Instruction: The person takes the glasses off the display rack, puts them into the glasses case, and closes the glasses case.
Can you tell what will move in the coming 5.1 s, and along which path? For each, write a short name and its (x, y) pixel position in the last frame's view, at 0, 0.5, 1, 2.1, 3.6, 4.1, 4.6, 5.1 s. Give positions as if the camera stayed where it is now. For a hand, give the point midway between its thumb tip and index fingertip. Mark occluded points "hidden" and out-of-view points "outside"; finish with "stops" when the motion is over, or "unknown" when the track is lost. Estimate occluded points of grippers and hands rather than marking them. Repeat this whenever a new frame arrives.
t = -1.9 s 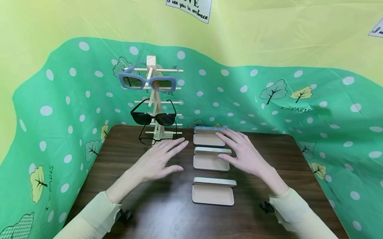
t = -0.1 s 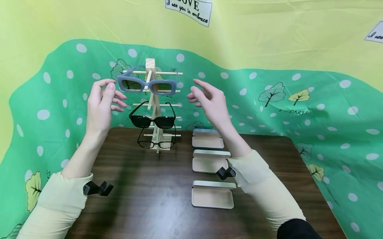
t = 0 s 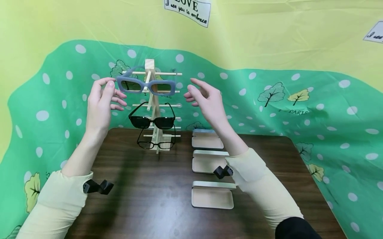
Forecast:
blue-framed sunglasses: (146, 85) (147, 85) (146, 85) (174, 90) (210, 127) (212, 134) stops
left hand: (118, 80) (122, 72) (124, 71) (145, 72) (192, 120) (197, 128) (201, 133) (202, 134)
right hand: (194, 81) (185, 75) (180, 75) (211, 72) (241, 114) (241, 125) (240, 128) (241, 130)

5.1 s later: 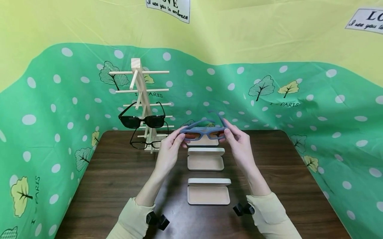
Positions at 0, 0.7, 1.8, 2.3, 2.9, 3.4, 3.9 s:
blue-framed sunglasses: (203, 132) (203, 135) (204, 137) (204, 138) (205, 141) (205, 150) (205, 163)
left hand: (192, 130) (192, 134) (193, 137) (194, 139) (194, 138) (194, 148) (194, 159)
right hand: (231, 124) (229, 127) (227, 133) (228, 135) (230, 140) (228, 150) (227, 159)

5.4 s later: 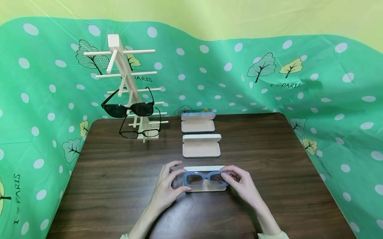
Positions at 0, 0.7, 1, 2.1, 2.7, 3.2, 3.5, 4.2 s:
left hand: (195, 182) (194, 185) (194, 185) (195, 185) (194, 183) (192, 183) (188, 175) (190, 167)
right hand: (228, 175) (224, 185) (223, 184) (225, 183) (225, 183) (226, 183) (230, 181) (231, 166)

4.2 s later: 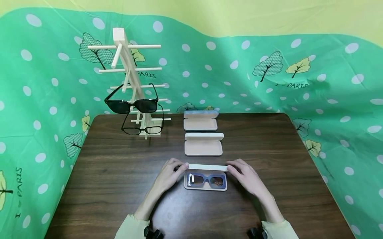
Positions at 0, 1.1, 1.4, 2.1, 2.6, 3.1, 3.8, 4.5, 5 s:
left hand: (192, 166) (195, 170) (195, 170) (195, 171) (195, 172) (195, 173) (195, 174) (196, 177) (196, 181)
right hand: (234, 165) (229, 170) (228, 171) (228, 173) (228, 174) (228, 175) (227, 177) (227, 180) (226, 184)

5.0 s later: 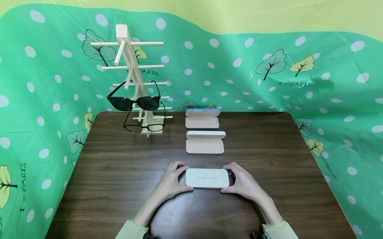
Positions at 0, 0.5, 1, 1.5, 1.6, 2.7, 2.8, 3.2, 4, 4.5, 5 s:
left hand: (197, 179) (194, 173) (181, 155) (172, 143) (169, 140) (137, 120) (132, 117) (108, 103) (112, 93) (114, 90) (109, 96)
right hand: (228, 183) (223, 169) (219, 152) (210, 133) (206, 129) (176, 103) (175, 102) (170, 95) (165, 92) stops

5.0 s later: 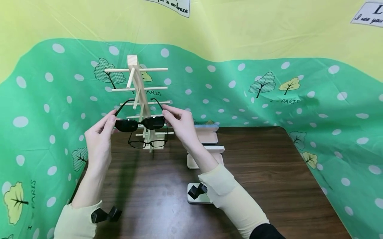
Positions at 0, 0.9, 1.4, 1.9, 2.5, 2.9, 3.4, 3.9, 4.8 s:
black sunglasses: (139, 123) (157, 133) (177, 138) (187, 144) (192, 147) (193, 148) (194, 149) (194, 149) (197, 149)
left hand: (119, 113) (134, 127) (158, 133) (171, 139) (176, 141) (177, 143) (181, 145) (181, 146) (186, 147)
right hand: (167, 108) (186, 115) (205, 123) (214, 130) (218, 135) (218, 136) (219, 137) (219, 138) (221, 141)

